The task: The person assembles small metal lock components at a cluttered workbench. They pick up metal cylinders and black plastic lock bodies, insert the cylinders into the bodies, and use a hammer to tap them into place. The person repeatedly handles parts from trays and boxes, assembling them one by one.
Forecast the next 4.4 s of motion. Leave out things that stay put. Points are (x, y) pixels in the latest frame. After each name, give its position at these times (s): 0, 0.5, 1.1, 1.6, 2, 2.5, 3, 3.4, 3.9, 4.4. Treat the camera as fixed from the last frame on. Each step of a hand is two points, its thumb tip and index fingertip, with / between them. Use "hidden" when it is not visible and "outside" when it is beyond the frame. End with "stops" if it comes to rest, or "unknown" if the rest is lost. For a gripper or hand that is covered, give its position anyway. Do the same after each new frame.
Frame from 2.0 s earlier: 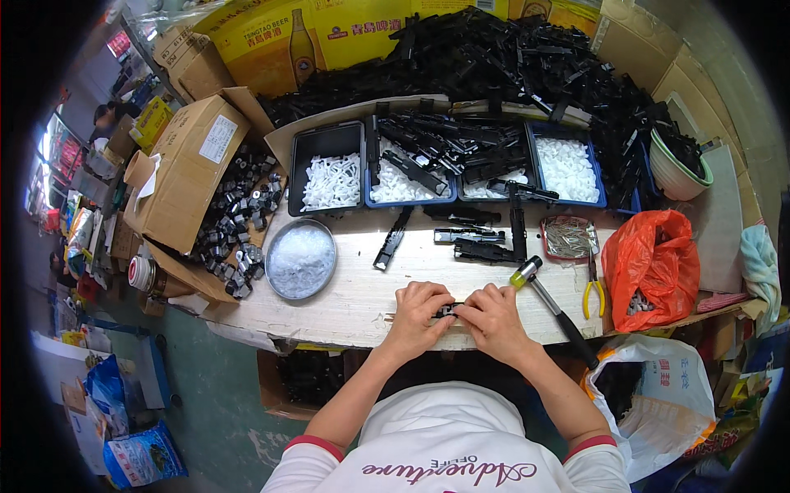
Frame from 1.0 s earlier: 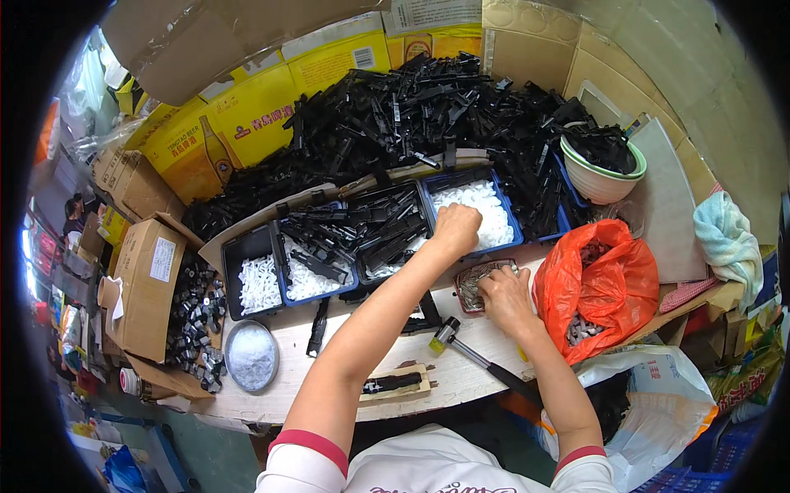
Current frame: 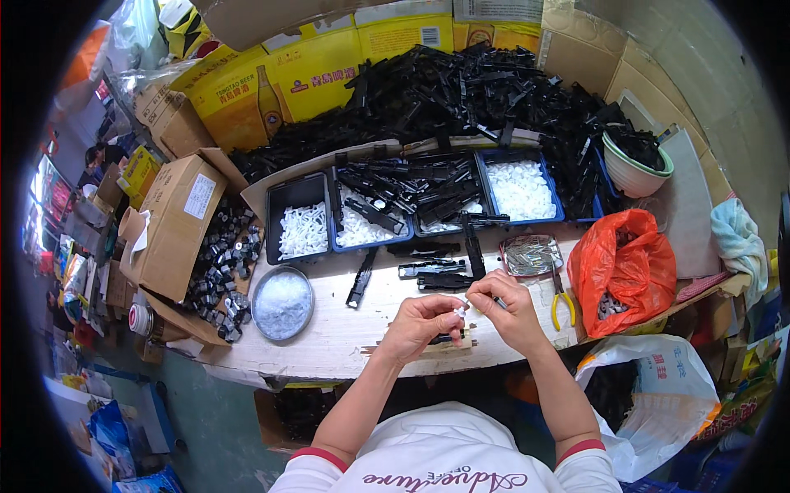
black lock body: (441, 338) (441, 338) (427, 338) (432, 335) (430, 338) (413, 338) stops
small white plastic piece: (459, 312) (429, 319) (426, 339) hidden hidden hidden hidden hidden hidden hidden
thin metal pin: (467, 303) (433, 321) hidden hidden hidden hidden hidden hidden hidden hidden
white plastic rod: hidden hidden hidden hidden hidden hidden (299, 208) (293, 231) hidden hidden
small metal spring: hidden hidden hidden hidden hidden hidden (648, 260) (652, 257) (672, 230) (533, 271)
left hand: (455, 316)/(463, 307) (421, 323)/(431, 314) (424, 348)/(422, 341) (428, 345)/(427, 335) (431, 347)/(432, 338) (308, 238)/(307, 233) (301, 218)/(298, 220) (289, 238)/(294, 236) (304, 303)/(303, 300) (309, 298)/(308, 295)
right hand: (471, 300)/(473, 298) (441, 326)/(438, 319) (438, 343)/(438, 340) (466, 315)/(469, 311) (629, 268)/(634, 259) (625, 272)/(625, 262) (650, 261)/(650, 261) (653, 257)/(653, 253) (678, 246)/(680, 236) (538, 282)/(541, 272)

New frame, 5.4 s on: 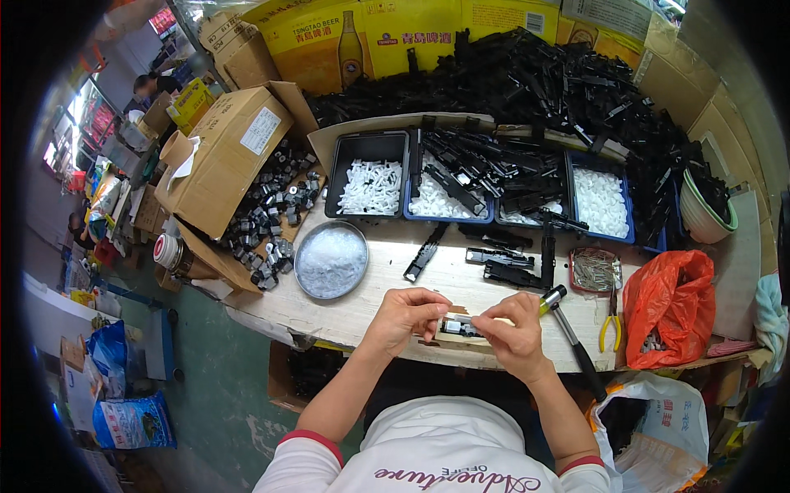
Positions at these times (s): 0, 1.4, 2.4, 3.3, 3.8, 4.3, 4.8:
yellow-faced mallet: (573, 340) (573, 340) (573, 340) (573, 340) (573, 340) (569, 337) (558, 364)
black lock body: (469, 328) (489, 329) (488, 331) (481, 327) (481, 328) (488, 331) (487, 331)
black lock cover with silver end: (425, 253) (425, 253) (424, 256) (484, 325) (481, 326) (489, 328) (488, 328)
white plastic rod: (454, 314) (483, 331) hidden hidden hidden hidden hidden
small metal spring: (468, 319) (501, 332) hidden hidden hidden hidden hidden
left hand: (444, 305)/(448, 304) (475, 339)/(482, 332) (476, 341)/(484, 334) (427, 328)/(430, 310) (434, 329)/(444, 311) (449, 340)/(484, 328) (445, 338)/(482, 329)
right hand: (483, 330)/(476, 322) (516, 339)/(513, 329) (434, 273)/(419, 263) (464, 335)/(463, 317) (462, 333)/(461, 309) (564, 333)/(569, 321) (535, 357)/(540, 345)

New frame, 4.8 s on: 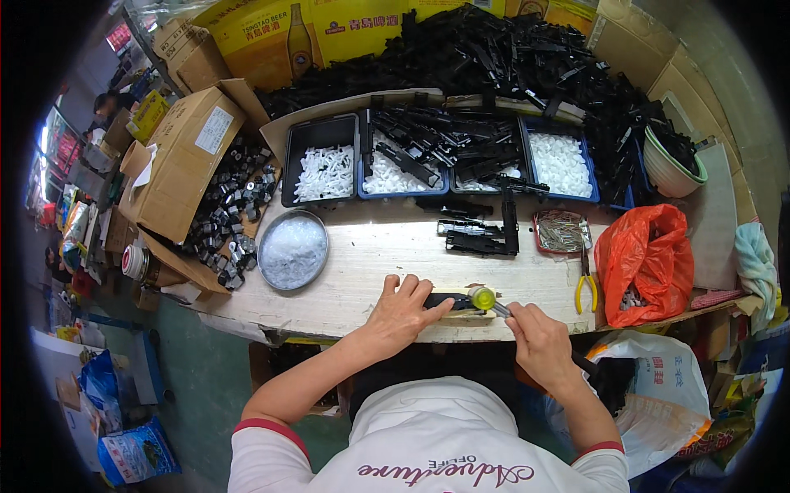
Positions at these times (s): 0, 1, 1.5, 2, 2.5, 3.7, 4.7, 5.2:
yellow-faced mallet: (533, 328) (497, 308) (484, 326) (563, 314) (554, 306) stops
yellow-handled pliers: (585, 281) (585, 281) (585, 281) (585, 281) (578, 282) (494, 308) (586, 281) (586, 281)
black lock body: (457, 303) (449, 303) (453, 303) (460, 300) (428, 314) hidden hidden hidden
black lock cover with silver end: (457, 301) (449, 301) (453, 300) (460, 298) (428, 311) hidden hidden hidden
black lock body: (510, 224) (510, 224) (510, 224) (510, 224) (510, 224) (510, 224) (510, 224) (491, 271)
metal lock cylinder: hidden hidden hidden hidden hidden hidden (245, 246) (275, 311)
left hand: (416, 316)/(451, 302) (420, 310)/(420, 267) (392, 321)/(383, 267) (450, 309)/(465, 281) (436, 293)/(439, 277) (314, 361)/(302, 343) (247, 248)/(240, 242) (269, 300)/(267, 297)
right hand: (509, 324)/(513, 311) (460, 301)/(473, 301) (446, 321)/(454, 314) (551, 299)/(558, 291) (566, 292)/(571, 290) (489, 316)/(498, 312) (532, 257)/(521, 241) (479, 285)/(472, 271)

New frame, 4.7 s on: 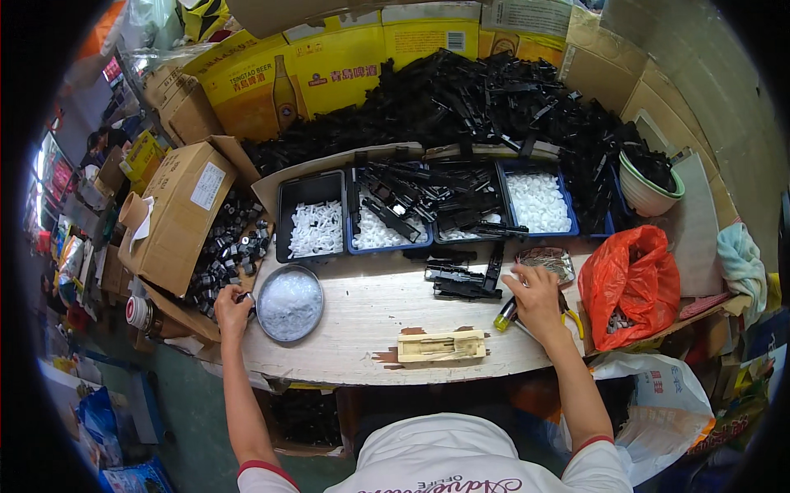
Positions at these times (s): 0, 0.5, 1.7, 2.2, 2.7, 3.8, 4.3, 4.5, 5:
black lock body: (494, 266) (477, 316) (443, 345) stops
metal lock cylinder: (243, 297) (277, 359) (415, 346) stops
small white plastic piece: hidden hidden hidden hidden (383, 222) (443, 325) (438, 327) (433, 331) (426, 336)
thin metal pin: hidden hidden hidden hidden hidden (446, 315) (440, 321) (437, 330) (431, 338)
left hand: (246, 299)/(238, 293) (270, 350)/(268, 347) (413, 345)/(407, 345) (386, 238)/(378, 234) (378, 225)/(380, 222) (441, 329)/(441, 313) (438, 334)/(439, 318) (430, 339)/(431, 325) (421, 339)/(420, 327)
right hand: (518, 295)/(506, 281) (469, 328)/(460, 316) (447, 350)/(446, 332) (547, 278)/(548, 274) (546, 271)/(543, 270) (451, 315)/(450, 310) (446, 321)/(446, 316) (442, 333)/(444, 327) (440, 339)/(443, 337)

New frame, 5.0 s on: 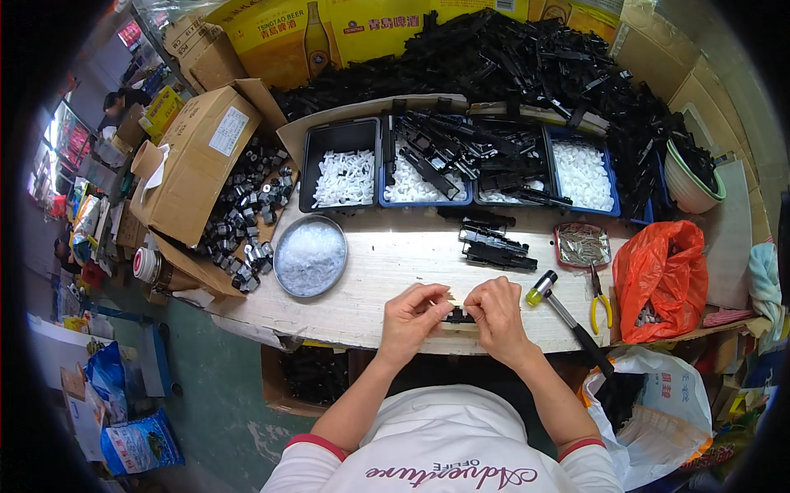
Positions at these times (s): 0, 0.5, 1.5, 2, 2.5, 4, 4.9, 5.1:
small white plastic piece: hidden hidden hidden (492, 284) (487, 303) hidden hidden hidden
thin metal pin: hidden hidden hidden (507, 277) (487, 297) hidden hidden hidden
left hand: (448, 306)/(448, 293) (448, 314)/(451, 299) (487, 203)/(483, 198) (486, 284)/(488, 276) (476, 306)/(482, 302) (519, 272)/(515, 260) (576, 179)/(578, 171) (585, 190)/(583, 183)
right hand: (468, 308)/(472, 306) (471, 316)/(462, 309) (576, 247)/(577, 243) (517, 269)/(519, 258) (488, 293)/(488, 282) (571, 264)/(573, 257) (580, 253)/(574, 246) (584, 248)/(584, 245)

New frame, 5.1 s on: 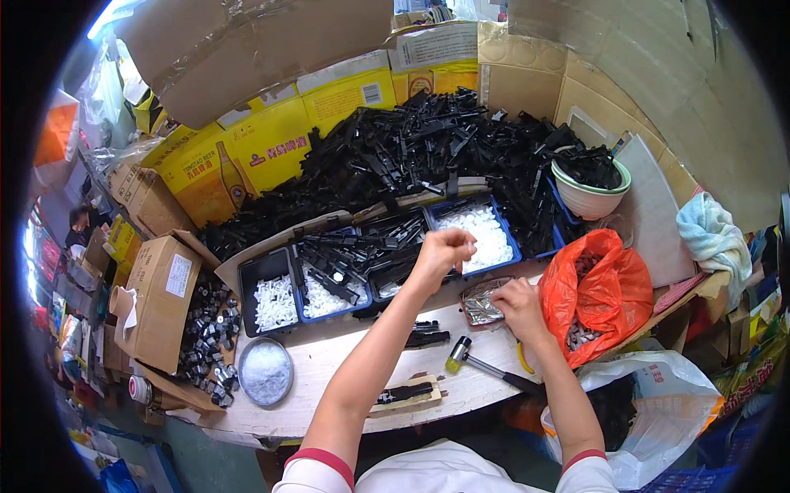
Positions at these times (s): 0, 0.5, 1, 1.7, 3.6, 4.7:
small white plastic piece: (472, 246) (434, 366) (417, 385) (393, 385) hidden hidden
thin metal pin: hidden (437, 358) (417, 379) (396, 388) hidden hidden
left hand: (475, 252)/(473, 245) (427, 368)/(438, 361) (409, 385)/(422, 382) (385, 388)/(395, 380) (294, 286)/(292, 282) (281, 370)/(280, 369)
right hand: (496, 302)/(494, 299) (443, 353)/(444, 353) (425, 374)/(425, 373) (403, 392)/(399, 387) (574, 289)/(579, 284) (563, 297)/(564, 287)

